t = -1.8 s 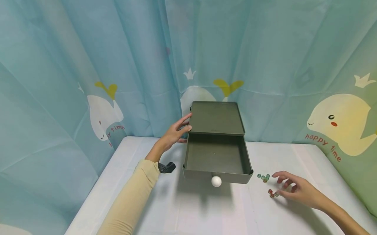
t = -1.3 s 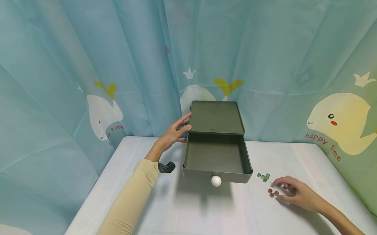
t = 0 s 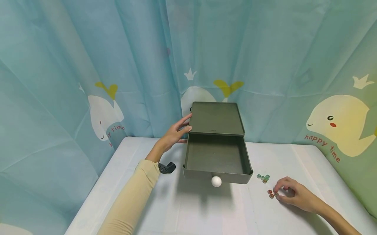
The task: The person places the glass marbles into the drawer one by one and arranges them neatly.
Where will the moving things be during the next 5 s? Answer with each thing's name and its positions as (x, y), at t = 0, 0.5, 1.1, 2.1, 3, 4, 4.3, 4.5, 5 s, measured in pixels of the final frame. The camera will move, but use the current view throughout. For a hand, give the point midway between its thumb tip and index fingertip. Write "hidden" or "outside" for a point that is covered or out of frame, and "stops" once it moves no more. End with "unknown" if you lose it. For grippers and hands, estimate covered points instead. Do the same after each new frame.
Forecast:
clear glass marble with orange swirl: (276, 194) (276, 194) (276, 194) (277, 190) (275, 179) (274, 151) (272, 147) (270, 146) (257, 144)
right hand: (277, 196) (277, 196) (278, 195) (279, 191) (276, 181) (274, 155) (273, 150) (271, 149) (259, 147)

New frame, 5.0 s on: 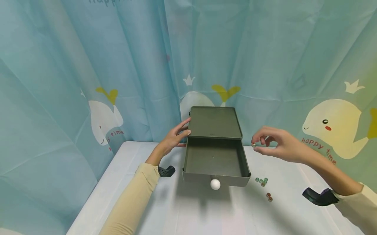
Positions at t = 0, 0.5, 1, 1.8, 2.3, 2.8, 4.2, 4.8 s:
clear glass marble with orange swirl: (254, 146) (234, 144) (215, 144) (195, 147) (192, 149) (192, 150) (189, 172) (189, 172)
right hand: (256, 149) (235, 148) (215, 147) (195, 150) (193, 152) (193, 152) (205, 147) (223, 147)

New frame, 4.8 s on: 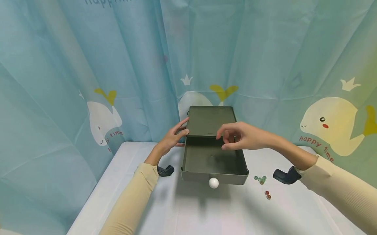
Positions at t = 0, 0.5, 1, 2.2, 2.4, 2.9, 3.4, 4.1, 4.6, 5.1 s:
right hand: (221, 146) (240, 144) (254, 145) (266, 163) (265, 166) (265, 174) (265, 179) stops

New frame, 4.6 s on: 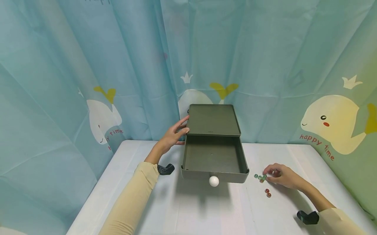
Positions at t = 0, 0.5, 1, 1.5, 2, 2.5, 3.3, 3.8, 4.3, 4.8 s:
green glass marble: (265, 176) (265, 176) (265, 173) (265, 163) (265, 153) (265, 142) (265, 131) (263, 131) (249, 131) (233, 133)
right hand: (267, 178) (266, 179) (267, 175) (266, 165) (266, 156) (267, 145) (267, 135) (264, 134) (252, 134) (235, 136)

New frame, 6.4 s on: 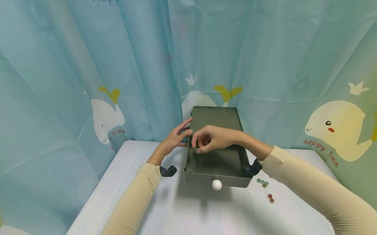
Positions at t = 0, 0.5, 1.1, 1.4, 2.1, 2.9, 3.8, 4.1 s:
green glass marble: (196, 149) (195, 150) (191, 170) (191, 170) hidden hidden hidden hidden
right hand: (196, 152) (196, 153) (195, 152) (197, 151) (208, 148) (237, 144) (260, 149) (265, 154)

